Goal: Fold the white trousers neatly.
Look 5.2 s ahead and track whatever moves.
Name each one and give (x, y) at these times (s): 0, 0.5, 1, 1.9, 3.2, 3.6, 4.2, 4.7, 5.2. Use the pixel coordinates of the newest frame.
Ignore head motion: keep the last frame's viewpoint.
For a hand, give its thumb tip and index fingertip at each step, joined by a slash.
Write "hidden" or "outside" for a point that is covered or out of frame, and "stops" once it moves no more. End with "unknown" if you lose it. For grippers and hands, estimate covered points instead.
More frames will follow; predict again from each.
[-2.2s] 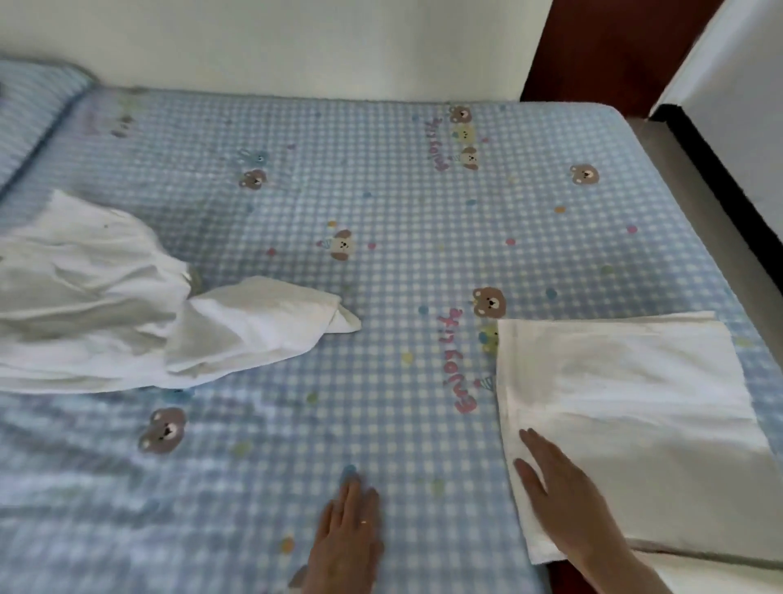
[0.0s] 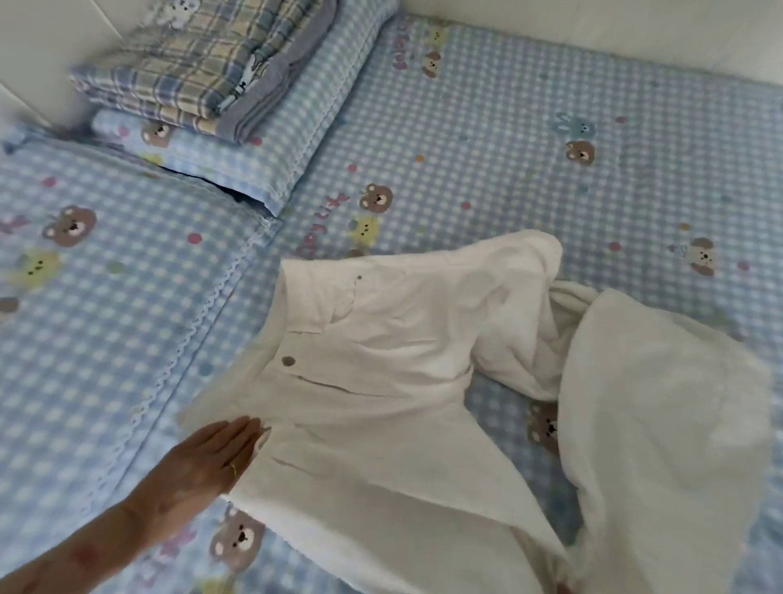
white trousers: (453, 416) (371, 490) (397, 567) (433, 588) (408, 442) (499, 569) outside outside outside

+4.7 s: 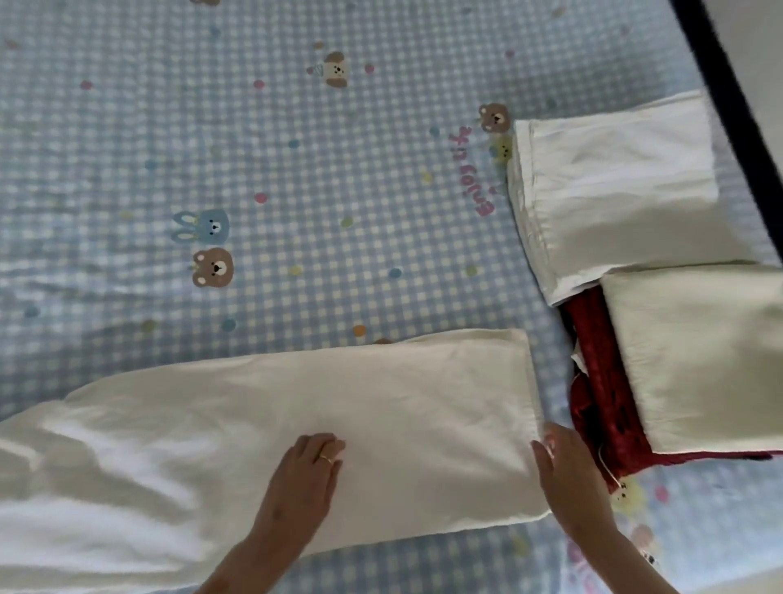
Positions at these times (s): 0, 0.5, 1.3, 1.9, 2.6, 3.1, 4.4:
white trousers: (232, 459) (306, 409) (324, 387) (238, 447) (36, 475) outside outside
left hand: (340, 455)/(340, 455) (492, 339)/(491, 330) (508, 314)/(509, 317) (305, 466)/(289, 444) outside outside outside
right hand: (540, 449)/(543, 437) (539, 474)/(560, 458) (552, 477)/(573, 483) (433, 472)/(435, 464) outside outside outside

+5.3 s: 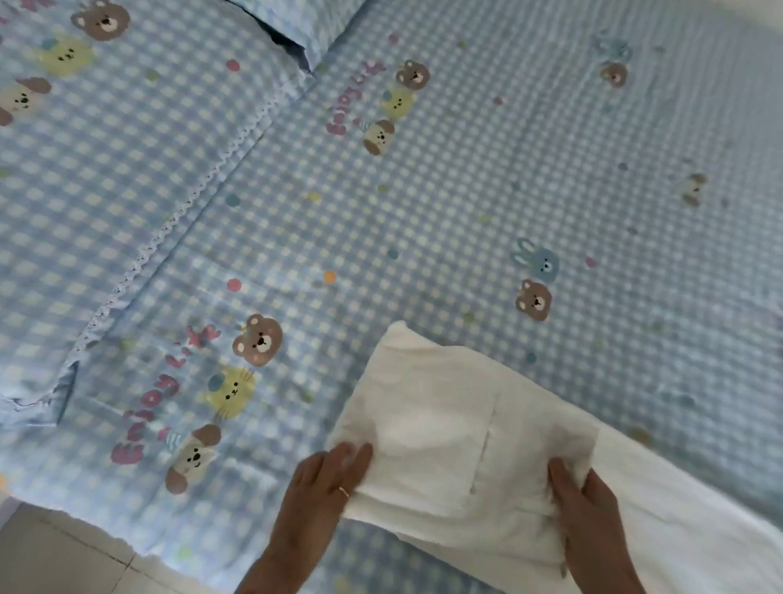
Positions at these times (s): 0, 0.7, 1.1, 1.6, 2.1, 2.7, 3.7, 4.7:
white trousers: (526, 478) (588, 512) (592, 513) (589, 518) (573, 515) (623, 554) (515, 475) (547, 475)
left hand: (345, 472)/(362, 446) (399, 377)/(455, 353) (451, 367)/(421, 357) (441, 444)/(432, 400) (438, 449)/(424, 410) (754, 538)/(767, 513) (441, 327)/(467, 342) (457, 423)/(439, 408)
right hand: (547, 461)/(538, 457) (528, 485)/(538, 450) (565, 493)/(572, 493) (550, 476)/(566, 482) (509, 465)/(537, 439) outside (426, 478)/(435, 424) (652, 516)/(665, 499)

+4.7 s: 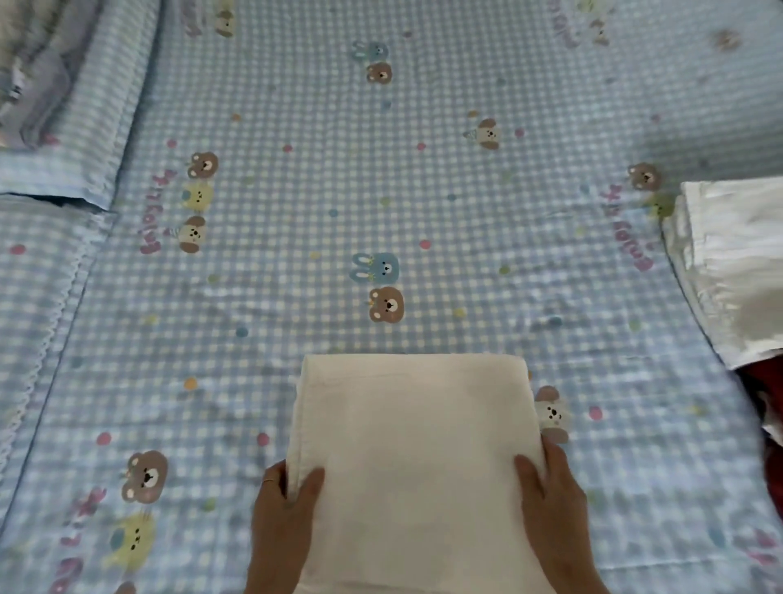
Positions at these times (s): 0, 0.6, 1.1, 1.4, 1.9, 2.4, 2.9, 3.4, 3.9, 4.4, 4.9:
white trousers: (418, 472) outside outside outside outside outside outside outside outside outside outside
stack of folded white clothes: (734, 269) (734, 269) (734, 269) (734, 269) (734, 269) (734, 269) (734, 269) (696, 406) (711, 397) hidden hidden
left hand: (318, 469)/(301, 462) (766, 301)/(755, 305) outside/(757, 223) (754, 279)/(712, 244) outside outside outside outside outside outside (740, 21)/(736, 39)
right hand: (520, 459)/(532, 434) outside outside outside unknown

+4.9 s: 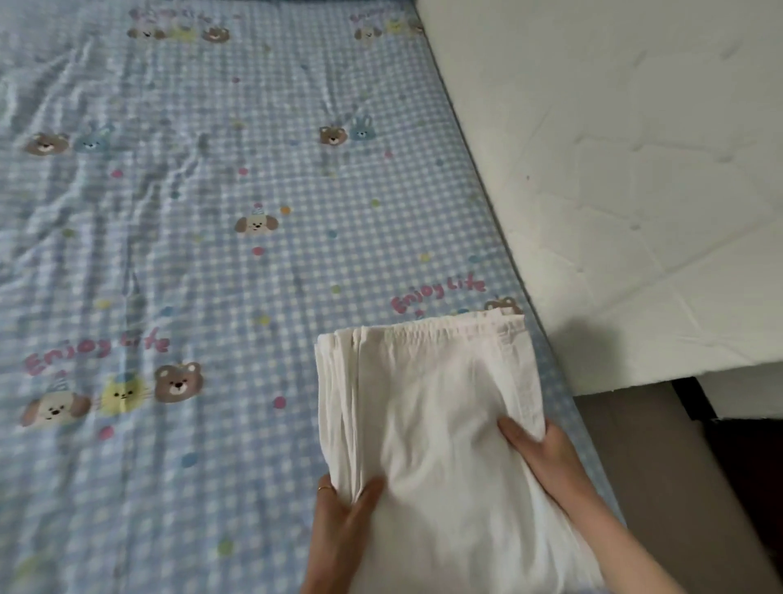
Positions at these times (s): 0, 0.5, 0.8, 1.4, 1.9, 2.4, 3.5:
white trousers: (443, 459) (472, 441) (464, 436) stops
stack of folded cream and red clothes: outside outside outside outside outside outside (303, 465)
left hand: (379, 481)/(352, 480) (416, 465)/(382, 465) (314, 564)/(307, 558) outside outside outside (245, 475)/(217, 477)
right hand: (500, 422)/(507, 416) (518, 403)/(533, 412) (482, 460)/(507, 433) outside outside outside (319, 444)/(358, 426)

